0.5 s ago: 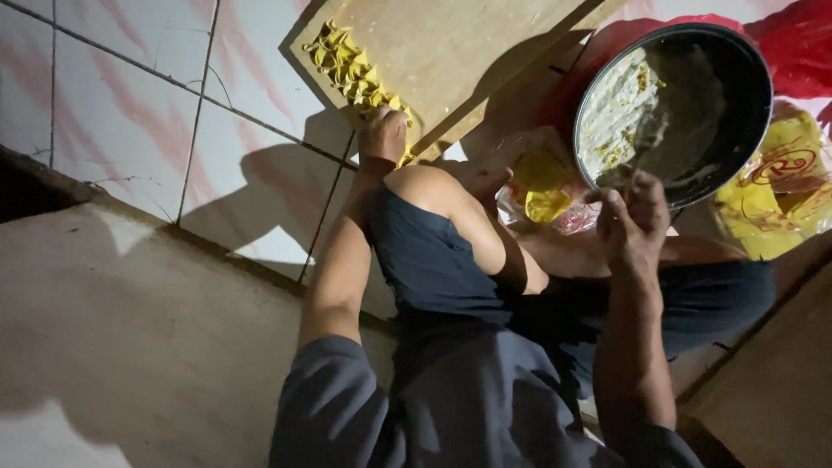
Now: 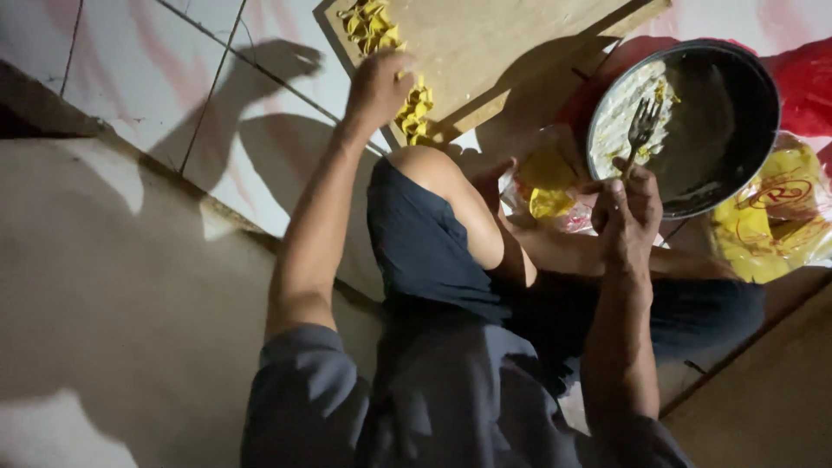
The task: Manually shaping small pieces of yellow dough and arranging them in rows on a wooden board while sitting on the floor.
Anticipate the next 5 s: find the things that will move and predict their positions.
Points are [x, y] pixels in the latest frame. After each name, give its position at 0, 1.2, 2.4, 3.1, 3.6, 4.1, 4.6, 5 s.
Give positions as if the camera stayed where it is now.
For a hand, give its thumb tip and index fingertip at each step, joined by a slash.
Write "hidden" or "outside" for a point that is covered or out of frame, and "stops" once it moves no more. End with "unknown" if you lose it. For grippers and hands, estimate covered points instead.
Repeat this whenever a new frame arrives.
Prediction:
metal fork: [638, 135] [667, 166] outside outside outside outside [819, 146] [733, 208]
wooden board with a row of dumplings: [481, 39] [481, 39] [481, 39] [481, 39] [481, 39] [497, 24] [521, 30] [490, 59]
left hand: [413, 76]/[419, 60] [498, 105]/[486, 96] [620, 3]/outside outside [674, 106]/[672, 113] [541, 82]/[548, 82] [573, 86]/[586, 61] [546, 204]/[544, 203]
right hand: [616, 178]/[617, 164] [640, 205]/[646, 186] outside outside outside outside [772, 172]/[749, 157] [697, 228]/[682, 211]

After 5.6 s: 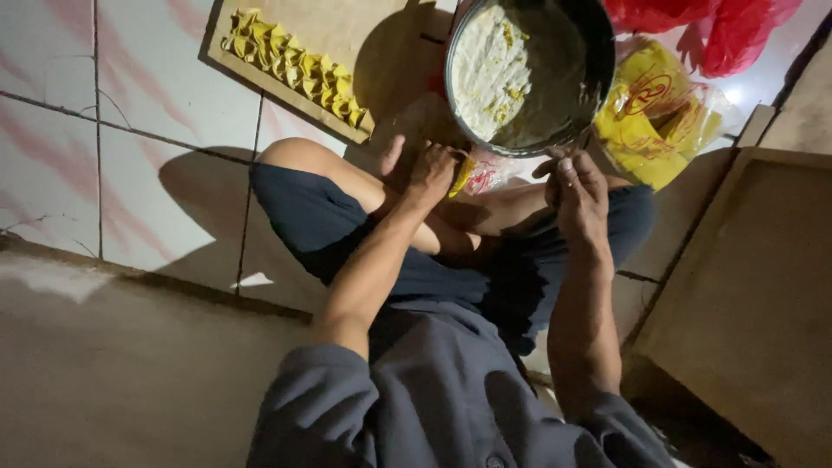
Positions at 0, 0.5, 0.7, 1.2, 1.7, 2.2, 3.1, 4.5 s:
metal fork: [584, 130] [584, 114] [576, 115] [555, 115] [531, 116] [540, 128] [585, 129] [550, 145]
yellow dough wrapper: [462, 174] [445, 128] [449, 113] [424, 91] [475, 95] [465, 92] [518, 150] [495, 169]
left hand: [452, 160]/[457, 148] [445, 127]/[440, 120] [449, 103]/[442, 111] [418, 63]/[428, 79] [456, 78]/[464, 86] [432, 70]/[444, 74] [499, 159]/[504, 146] [489, 171]/[489, 167]
right hand: [564, 158]/[550, 152] [555, 138]/[550, 135] [534, 129]/[533, 130] [532, 149]/[532, 151] [552, 157]/[547, 135] [545, 164]/[547, 146] [533, 153]/[543, 137] [508, 170]/[536, 135]

